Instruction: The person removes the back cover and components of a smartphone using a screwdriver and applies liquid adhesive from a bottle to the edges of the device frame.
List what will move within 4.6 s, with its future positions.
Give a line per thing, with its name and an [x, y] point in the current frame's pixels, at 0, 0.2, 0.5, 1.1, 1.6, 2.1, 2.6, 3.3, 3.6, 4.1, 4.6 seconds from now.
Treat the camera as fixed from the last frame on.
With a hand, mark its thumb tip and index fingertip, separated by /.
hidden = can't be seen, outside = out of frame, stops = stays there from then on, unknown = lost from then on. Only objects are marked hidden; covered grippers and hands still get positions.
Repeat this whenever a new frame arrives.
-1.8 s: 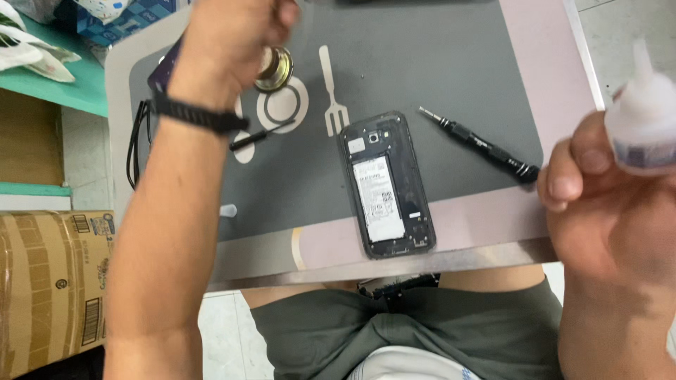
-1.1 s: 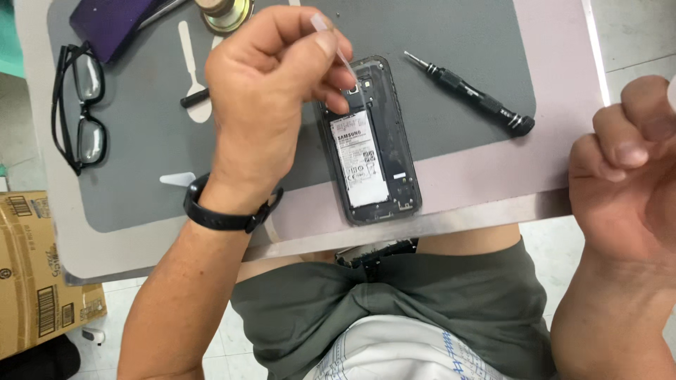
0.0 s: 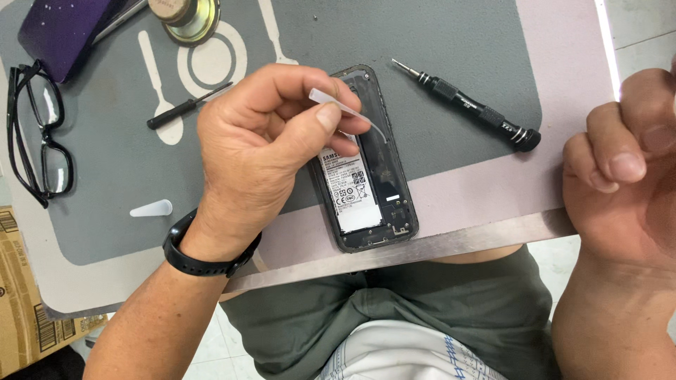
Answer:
white plastic glue bottle: hidden hidden hidden [675, 115] outside outside [641, 125] [610, 142] [629, 134] [665, 124] outside
thin translucent nozzle extension tip: [351, 110] [354, 108] [355, 107] [388, 168] [380, 164] [388, 75] [475, 116] [506, 150] [559, 154] [464, 92] [471, 107]
left hand: [335, 109]/[343, 103] [337, 108]/[345, 101] [337, 107]/[346, 99] [368, 170]/[378, 181] [360, 167]/[365, 179] [370, 72]/[358, 69] [482, 104]/[473, 108] [513, 96]/[444, 156] [563, 113]/[487, 167] [562, 219]/[523, 181] [469, 225]/[464, 193]
right hand: outside outside outside outside outside/[671, 85] outside/[662, 80] outside/[601, 100] [626, 150]/[562, 115] [658, 140]/[575, 117] outside/[626, 96] outside

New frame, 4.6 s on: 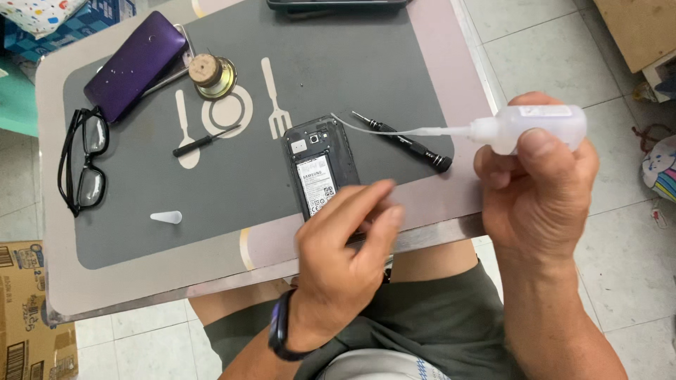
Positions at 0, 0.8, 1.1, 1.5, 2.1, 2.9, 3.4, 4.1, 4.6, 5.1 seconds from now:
white plastic glue bottle: [533, 128] [546, 100] [553, 93] [546, 91] [551, 90] [525, 122] [520, 115] [538, 167] [543, 172] [558, 178]
thin translucent nozzle extension tip: [391, 133] [389, 139] [386, 143] [381, 144] [385, 146] [386, 129] [375, 121] [426, 168] [442, 152] [471, 131]
left hand: [392, 209]/[391, 189] [353, 213]/[344, 200] [352, 214]/[343, 201] [351, 213]/[343, 202] [352, 214]/[344, 200] [340, 217]/[330, 200] [316, 227]/[305, 208] [308, 222]/[302, 203] [307, 216]/[302, 202] [315, 221]/[310, 210]
right hand: [528, 138]/[512, 117] [532, 116]/[527, 86] [544, 101]/[527, 80] [541, 93]/[515, 95] [541, 97]/[519, 100] [526, 141]/[507, 104] [542, 114]/[494, 100] [534, 166]/[527, 141] [540, 189]/[540, 153] [562, 181]/[558, 160]

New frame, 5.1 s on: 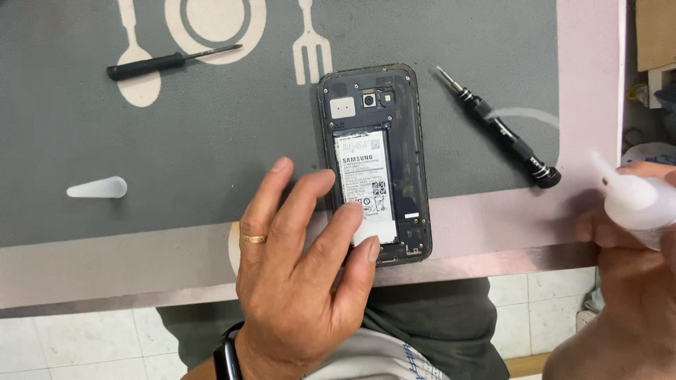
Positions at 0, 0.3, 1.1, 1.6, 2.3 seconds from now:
white plastic glue bottle: [644, 205] [641, 212] [635, 215] [633, 214] [653, 195]
thin translucent nozzle extension tip: [544, 117] [514, 156] [500, 158] [498, 157] [508, 156]
right hand: [659, 214]/[644, 180] [656, 231]/[648, 189] [630, 240]/[634, 194] [622, 236]/[639, 193] [659, 225]/[667, 167]

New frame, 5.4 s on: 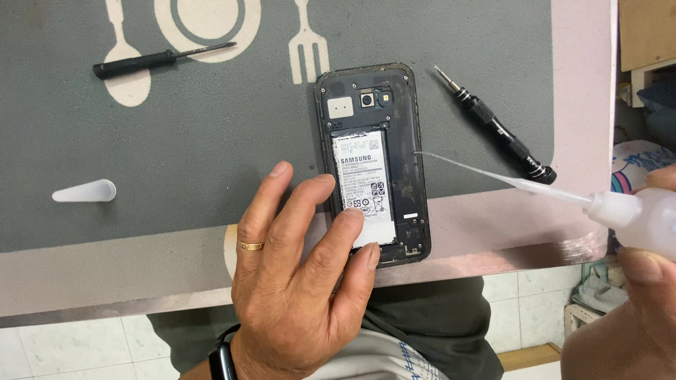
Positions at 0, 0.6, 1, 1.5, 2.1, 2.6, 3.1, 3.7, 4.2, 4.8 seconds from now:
white plastic glue bottle: [644, 218] [648, 215] [649, 218] [646, 220] [648, 222] [659, 166] [640, 164] [635, 179] [643, 176] [634, 171]
thin translucent nozzle extension tip: [491, 174] [492, 168] [488, 168] [484, 171] [489, 179] [482, 132] [471, 140] [473, 152] stops
left hand: [369, 245]/[358, 217] [368, 244]/[356, 216] [367, 244]/[356, 216] [359, 252]/[345, 217] [419, 164]/[384, 183] [418, 128]/[367, 155] [412, 132]/[377, 154] [414, 140]/[378, 161] [412, 135]/[381, 158] [417, 137]/[375, 164]
right hand: [638, 251]/[655, 192] [631, 238]/[656, 184] [632, 246]/[640, 203] [630, 251]/[639, 192] [618, 265]/[649, 183] [615, 197]/outside [621, 198]/[658, 115] [619, 222]/outside [625, 209]/outside [627, 207]/[664, 114]

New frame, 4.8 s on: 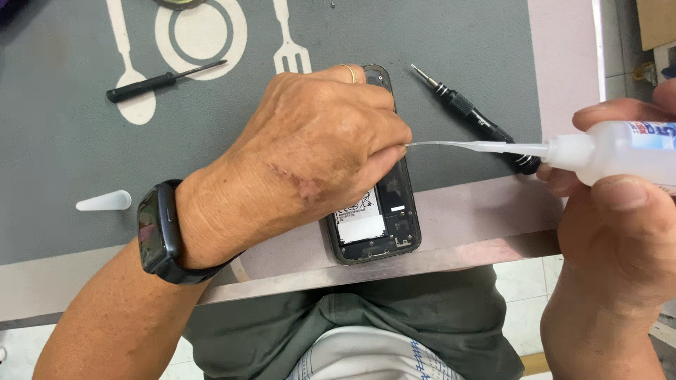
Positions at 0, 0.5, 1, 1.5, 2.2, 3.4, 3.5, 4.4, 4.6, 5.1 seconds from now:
white plastic glue bottle: [625, 153] [626, 157] [623, 157] [621, 158] [622, 160] [625, 180] [628, 177] [627, 156] [630, 155] [623, 156]
thin translucent nozzle extension tip: [457, 144] [455, 146] [454, 147] [452, 147] [452, 148] [451, 156] [451, 155] [454, 148] stops
left hand: [400, 135]/[362, 163] [401, 137]/[362, 161] [396, 135]/[355, 162] [397, 137]/[359, 159] [398, 136]/[358, 163] [397, 135]/[360, 160] [396, 133]/[360, 163] [391, 133]/[363, 165] [394, 134]/[363, 166] [360, 148]/[356, 158]
right hand: [617, 190]/[655, 94] [610, 192]/[650, 102] [614, 193]/[649, 107] [605, 193]/[647, 108] [603, 199]/[645, 114] [589, 213]/[604, 135] [593, 213]/[605, 131] [620, 200]/[629, 117] [623, 179]/[618, 124] [615, 196]/[616, 123]

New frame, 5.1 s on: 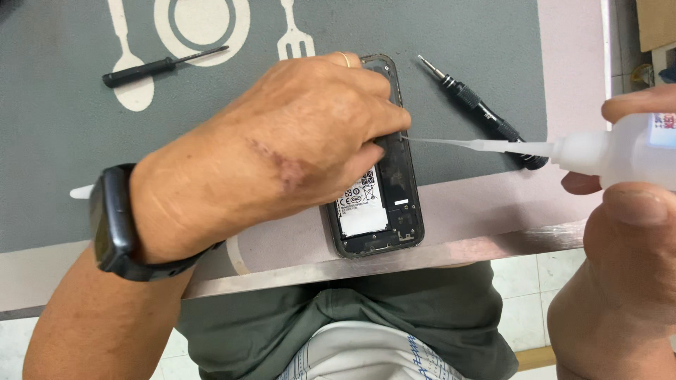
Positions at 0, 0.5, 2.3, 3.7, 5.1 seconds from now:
white plastic glue bottle: [634, 152] [631, 151] hidden [398, 284] [609, 191]
thin translucent nozzle extension tip: [458, 142] [462, 142] hidden [315, 103] outside
small translucent conical bottle cap: [80, 193] [80, 193] [53, 185] [124, 176] [124, 176]
left hand: [367, 141]/[363, 150] [386, 138]/[390, 135] [89, 183]/[72, 185] [356, 149]/[325, 225] outside
right hand: [626, 192]/[625, 119] [626, 183]/[628, 115] [599, 229]/[596, 205] [374, 296]/[401, 244] [610, 214]/[619, 155]

